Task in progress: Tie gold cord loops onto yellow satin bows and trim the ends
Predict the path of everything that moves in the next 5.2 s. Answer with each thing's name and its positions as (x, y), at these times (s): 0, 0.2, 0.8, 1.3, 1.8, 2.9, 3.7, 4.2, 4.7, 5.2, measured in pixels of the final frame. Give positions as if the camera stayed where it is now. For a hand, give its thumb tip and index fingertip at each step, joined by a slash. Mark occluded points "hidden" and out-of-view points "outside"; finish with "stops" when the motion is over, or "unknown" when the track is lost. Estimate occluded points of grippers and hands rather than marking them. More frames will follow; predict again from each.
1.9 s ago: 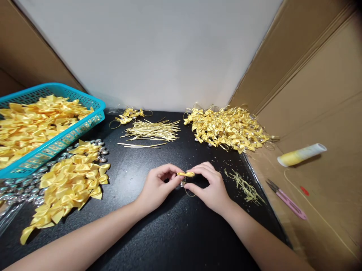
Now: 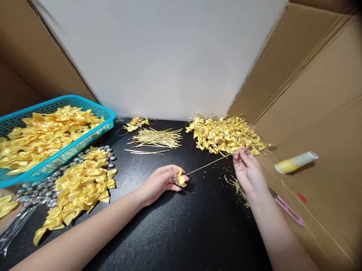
yellow satin bow with silver bell: (180, 178) (183, 180) (184, 190) hidden hidden (180, 211) stops
thin gold tying thread: (208, 164) (210, 165) (210, 171) (187, 173) (182, 172) (183, 167) stops
gold cord for loop: hidden hidden hidden hidden hidden hidden (176, 170) (177, 166) (184, 177) (182, 173)
left hand: (182, 169)/(183, 174) (183, 174)/(186, 174) (185, 193)/(181, 190) (179, 212)/(180, 215) (186, 226)/(183, 214) (170, 177)/(167, 179) (161, 164)/(160, 169) (174, 162)/(174, 182) (180, 185)/(179, 178) (177, 174)/(174, 182)
right hand: (241, 151)/(243, 150) (238, 150)/(241, 151) (235, 151)/(241, 154) (193, 145)/(197, 142) (183, 148)/(185, 147) (162, 152)/(165, 151) (178, 171)/(178, 169) (184, 173)/(183, 173) (195, 173)/(189, 173) (190, 176)/(186, 179)

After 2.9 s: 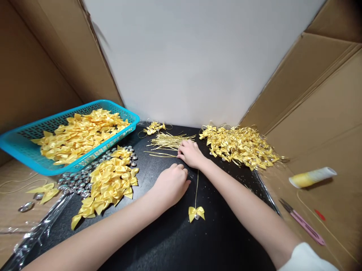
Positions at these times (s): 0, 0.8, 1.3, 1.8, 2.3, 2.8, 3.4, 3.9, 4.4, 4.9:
gold cord for loop: hidden (193, 173) (195, 170) (201, 181) (199, 177) (200, 176) (201, 181) (199, 182) stops
left hand: (187, 179)/(184, 182) (180, 166)/(177, 171) (193, 165)/(192, 184) (204, 186)/(202, 180) (195, 177)/(191, 184) (198, 172)/(201, 176) (202, 176)/(206, 179) (201, 177)/(206, 179) (197, 179)/(201, 172) (196, 178)/(197, 182)
right hand: (178, 155)/(180, 154) (195, 175)/(195, 173) (202, 176)/(201, 177) (212, 178)/(206, 177) (207, 180)/(202, 183) (202, 180)/(208, 183) (204, 180)/(209, 183) (203, 181)/(207, 183) (199, 185)/(199, 181) (204, 182)/(201, 184)

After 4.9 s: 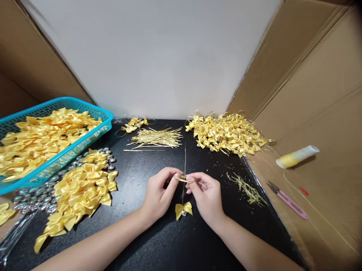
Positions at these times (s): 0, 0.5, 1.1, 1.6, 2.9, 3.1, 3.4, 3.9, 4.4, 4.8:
yellow satin bow with silver bell: (183, 210) (183, 210) (183, 210) (183, 210) (185, 178) (186, 177) (185, 178) (184, 179) (182, 177) (184, 180)
thin gold tying thread: (186, 166) (186, 166) (186, 166) (186, 166) (181, 159) stops
gold cord for loop: (182, 180) (184, 186) (183, 187) (185, 187) (189, 187) (190, 187) (190, 186) (191, 185) (188, 176) (189, 177)
left hand: (179, 175)/(182, 178) (181, 180)/(184, 184) (181, 179)/(182, 184) (182, 180)/(183, 184) (188, 182)/(188, 183) (188, 181)/(187, 183) (187, 182)/(186, 183) (190, 182)/(187, 183) (184, 180)/(182, 185) (184, 182)/(184, 189)
right hand: (187, 178)/(185, 180) (188, 180)/(184, 182) (188, 180)/(186, 182) (189, 182)/(188, 187) (192, 178)/(191, 182) (193, 178)/(191, 183) (193, 178)/(191, 183) (191, 177)/(192, 183) (188, 179)/(186, 176) (189, 178)/(187, 184)

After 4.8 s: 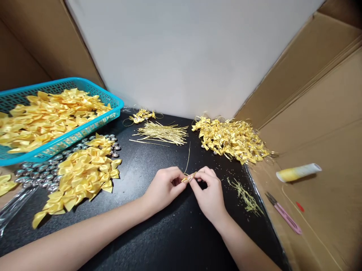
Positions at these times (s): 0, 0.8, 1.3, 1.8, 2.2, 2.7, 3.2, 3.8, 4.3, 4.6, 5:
yellow satin bow with silver bell: (188, 178) (181, 161) (178, 155) (174, 205) (190, 198) (187, 167) (189, 168) stops
thin gold tying thread: (188, 160) (201, 169) (193, 171) (189, 195) (199, 182) (192, 180) stops
gold cord for loop: (191, 176) (176, 159) (171, 153) (161, 194) (177, 191) (180, 165) stops
left hand: (187, 180)/(185, 187) (182, 164)/(181, 164) (179, 156)/(175, 158) (174, 191)/(172, 190) (188, 195)/(184, 197) (186, 170)/(184, 171) (188, 169)/(185, 172) (188, 170)/(184, 174) stops
right hand: (191, 177)/(189, 182) (225, 174)/(224, 180) (230, 176)/(227, 186) (202, 172)/(202, 176) (210, 158)/(211, 162) (200, 176)/(198, 180) (198, 180)/(196, 186) stops

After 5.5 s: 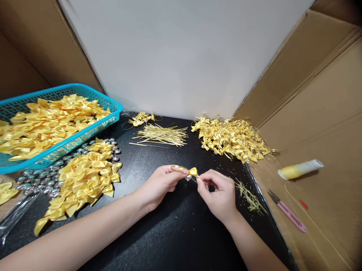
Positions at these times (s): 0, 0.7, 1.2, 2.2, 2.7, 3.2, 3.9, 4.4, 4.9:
gold cord for loop: (178, 168) (178, 175) (178, 177) (179, 172) stops
left hand: (190, 175)/(186, 178) (192, 175)/(185, 181) (193, 174)/(185, 182) (192, 177)/(189, 182) (194, 180)/(188, 185) stops

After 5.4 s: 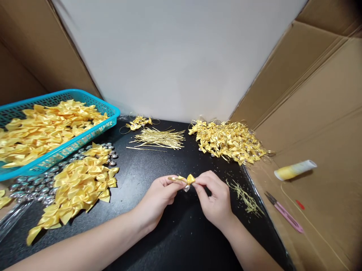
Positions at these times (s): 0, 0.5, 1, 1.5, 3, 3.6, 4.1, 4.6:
yellow satin bow with silver bell: (189, 180) (187, 179) (186, 176) (187, 179) (184, 178) (183, 176) (181, 174) (181, 173)
thin gold tying thread: (193, 184) (191, 184) (189, 188) (192, 187) hidden (193, 182) (193, 176) (216, 169)
left hand: (187, 184)/(185, 188) (186, 181)/(182, 190) (185, 178)/(180, 185) (187, 182)/(184, 185) (186, 181)/(184, 185) (185, 177)/(183, 181) (182, 173)/(182, 175) (182, 173)/(181, 178)
right hand: (198, 183)/(192, 189) (193, 182)/(190, 189) (194, 181)/(190, 183) (198, 182)/(191, 186) (190, 184)/(189, 180) (202, 187)/(199, 190) (207, 174)/(205, 172) (261, 166)/(265, 165)

